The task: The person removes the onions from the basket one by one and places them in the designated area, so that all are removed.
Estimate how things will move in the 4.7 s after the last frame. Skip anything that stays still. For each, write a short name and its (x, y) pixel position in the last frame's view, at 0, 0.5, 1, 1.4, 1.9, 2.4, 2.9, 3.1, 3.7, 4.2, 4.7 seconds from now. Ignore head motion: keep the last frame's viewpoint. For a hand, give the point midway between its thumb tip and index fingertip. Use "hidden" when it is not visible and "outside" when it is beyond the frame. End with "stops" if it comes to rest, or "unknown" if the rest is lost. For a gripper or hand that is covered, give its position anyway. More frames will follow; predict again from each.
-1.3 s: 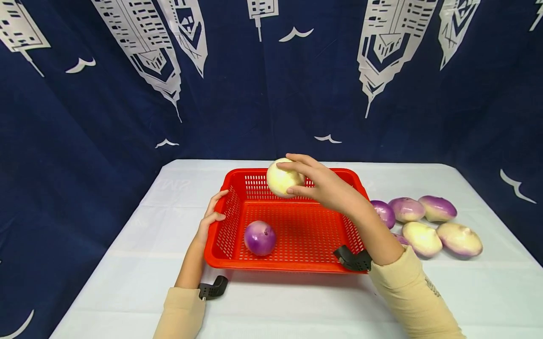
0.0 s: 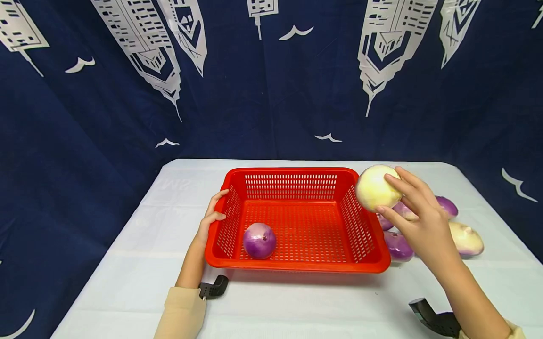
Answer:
cream-white onion: (379, 188) (401, 218) (410, 243) (412, 262) (412, 276) (406, 288) stops
right hand: (388, 195) (410, 223) (416, 243) (416, 260) (413, 272) (407, 281) (414, 273) (422, 262) (426, 241) (397, 228) (342, 229)

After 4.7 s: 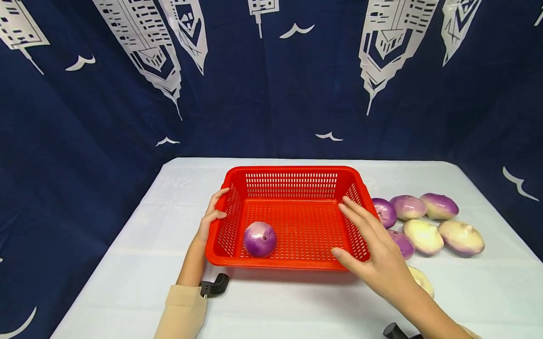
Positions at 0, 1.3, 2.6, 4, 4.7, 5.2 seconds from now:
purple onion: (260, 239) (260, 239) (257, 240) (263, 224) (288, 215) (319, 216)
right hand: (342, 228) (264, 215) (258, 239) (261, 226) (287, 218) (319, 217)

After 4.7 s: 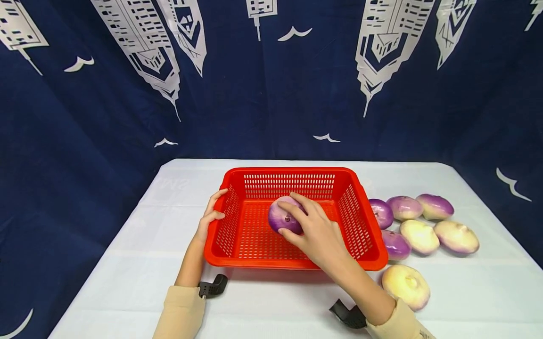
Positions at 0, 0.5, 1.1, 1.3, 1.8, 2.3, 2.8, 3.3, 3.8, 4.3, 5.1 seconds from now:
purple onion: (287, 216) (317, 217) (363, 223) (376, 227) (408, 240) (440, 253) (453, 271) (442, 275) (446, 282) stops
right hand: (285, 218) (317, 217) (366, 223) (380, 227) (414, 235) (449, 245) (463, 259) (450, 261) (448, 259) (454, 257) (447, 234)

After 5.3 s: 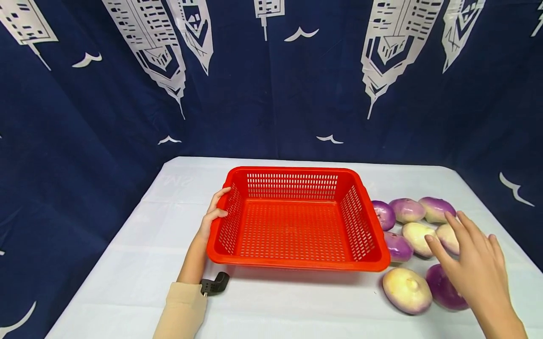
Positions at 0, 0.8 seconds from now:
right hand: (445, 225) (414, 187)

